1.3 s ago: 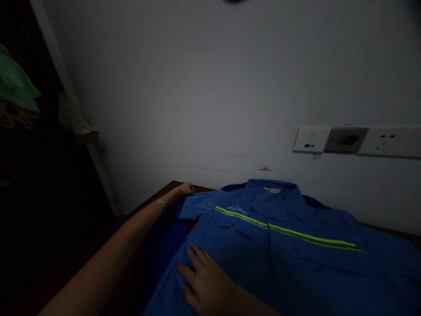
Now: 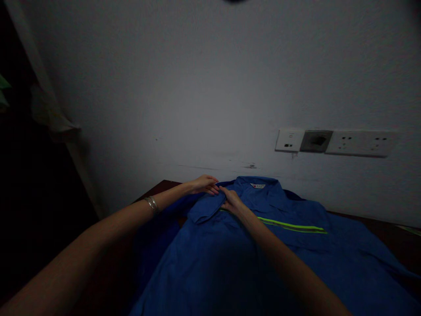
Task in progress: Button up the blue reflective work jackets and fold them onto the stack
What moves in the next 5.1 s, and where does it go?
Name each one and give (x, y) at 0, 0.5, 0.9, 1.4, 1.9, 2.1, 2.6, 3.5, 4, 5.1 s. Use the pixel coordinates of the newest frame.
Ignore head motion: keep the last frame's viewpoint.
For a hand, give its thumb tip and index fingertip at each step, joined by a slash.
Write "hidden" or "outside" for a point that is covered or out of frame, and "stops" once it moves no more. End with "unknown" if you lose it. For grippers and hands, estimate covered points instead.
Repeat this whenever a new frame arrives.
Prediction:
light blue short-sleeved work jacket: (258, 263) (259, 261) (260, 261) (258, 263) (256, 263) (257, 264) (256, 266) (255, 270) (264, 265) (278, 254)
left hand: (218, 184)/(220, 183) (198, 233)/(207, 219) (193, 216)/(198, 208) (199, 216)/(202, 212) (190, 218)/(198, 216) (191, 218)/(199, 215) (203, 209)/(199, 211) (227, 224)/(229, 211) (278, 215)/(275, 212) (358, 217)/(353, 214)
right hand: (219, 188)/(218, 190) (222, 200)/(222, 198) (232, 200)/(232, 198) (235, 200)/(235, 202) (240, 206)/(238, 207) (239, 206)/(238, 202) (211, 234)/(210, 233) (241, 244)/(242, 245) (410, 253)/(398, 249) outside

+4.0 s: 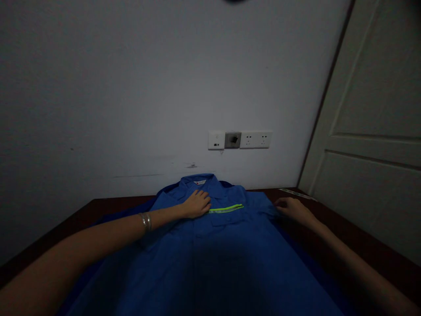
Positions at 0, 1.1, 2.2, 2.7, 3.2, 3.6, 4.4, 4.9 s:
light blue short-sleeved work jacket: (201, 255) (215, 239) (206, 249) (197, 258) (199, 260) (197, 260) (197, 260) (200, 255)
left hand: (210, 206)/(209, 204) (261, 191)/(260, 190) (242, 173)/(245, 172) (216, 199)/(212, 200) (215, 212)/(207, 215) (210, 217)/(205, 218) (205, 226)/(201, 221) (222, 196)/(220, 199)
right hand: (277, 207)/(274, 206) (289, 217)/(283, 215) (269, 201)/(267, 197) (249, 229)/(238, 223) (250, 234)/(247, 237) (251, 232)/(246, 237) (251, 245)/(246, 250) (254, 220)/(258, 222)

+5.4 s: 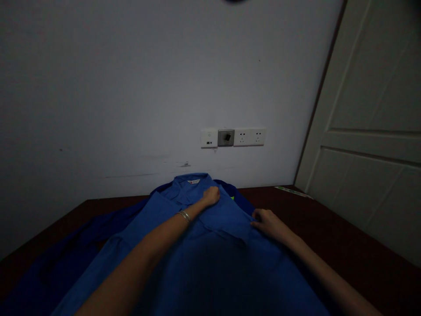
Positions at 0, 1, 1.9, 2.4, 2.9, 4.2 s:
light blue short-sleeved work jacket: (192, 255) (185, 260) (184, 266) (184, 266) (186, 264) (186, 260)
left hand: (218, 195)/(218, 195) (206, 220)/(199, 221) (203, 219)/(194, 227) (203, 221)/(194, 226) (199, 228)/(192, 228) (205, 223)/(199, 224)
right hand: (252, 222)/(253, 221) (244, 254)/(241, 253) (245, 246)/(241, 249) (250, 241)/(244, 241) (254, 253)/(239, 252) (251, 220)/(250, 217)

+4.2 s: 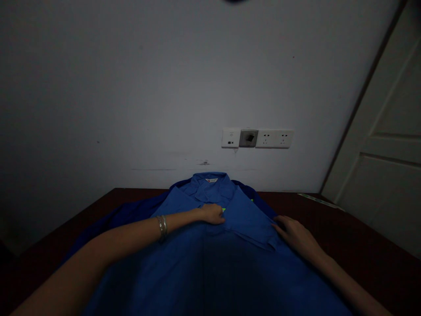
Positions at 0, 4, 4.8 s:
light blue short-sleeved work jacket: (205, 255) outside (210, 225)
left hand: (224, 221)/(217, 221) outside/(66, 305) (154, 186)/(150, 192)

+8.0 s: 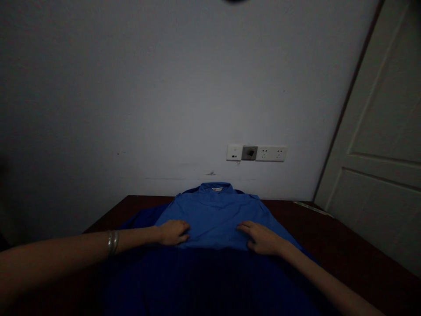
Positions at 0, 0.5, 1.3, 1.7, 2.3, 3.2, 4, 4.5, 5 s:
light blue short-sleeved work jacket: (216, 219) (213, 220) (214, 218) (214, 216) (217, 205) (305, 199) (368, 252) (388, 287) (378, 289)
right hand: (252, 244)/(236, 229) (242, 198)/(238, 198) (240, 200)/(237, 196) (241, 198)/(240, 194) (248, 180)/(248, 178) (330, 165)/(338, 165) (420, 228)/outside outside outside

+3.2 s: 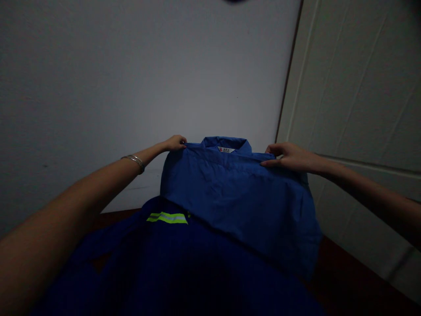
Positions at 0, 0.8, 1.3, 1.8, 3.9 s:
light blue short-sleeved work jacket: (240, 195) (291, 232) (309, 256) (305, 259) (281, 228)
left hand: (186, 148)/(186, 147) (250, 163)/(249, 164) (274, 186)/(274, 186) (266, 197)/(265, 191) (173, 202)/(174, 202)
right hand: (259, 163)/(266, 163) (318, 206)/(322, 206) (359, 246)/(351, 239) (357, 258)/(355, 255) (211, 233)/(205, 233)

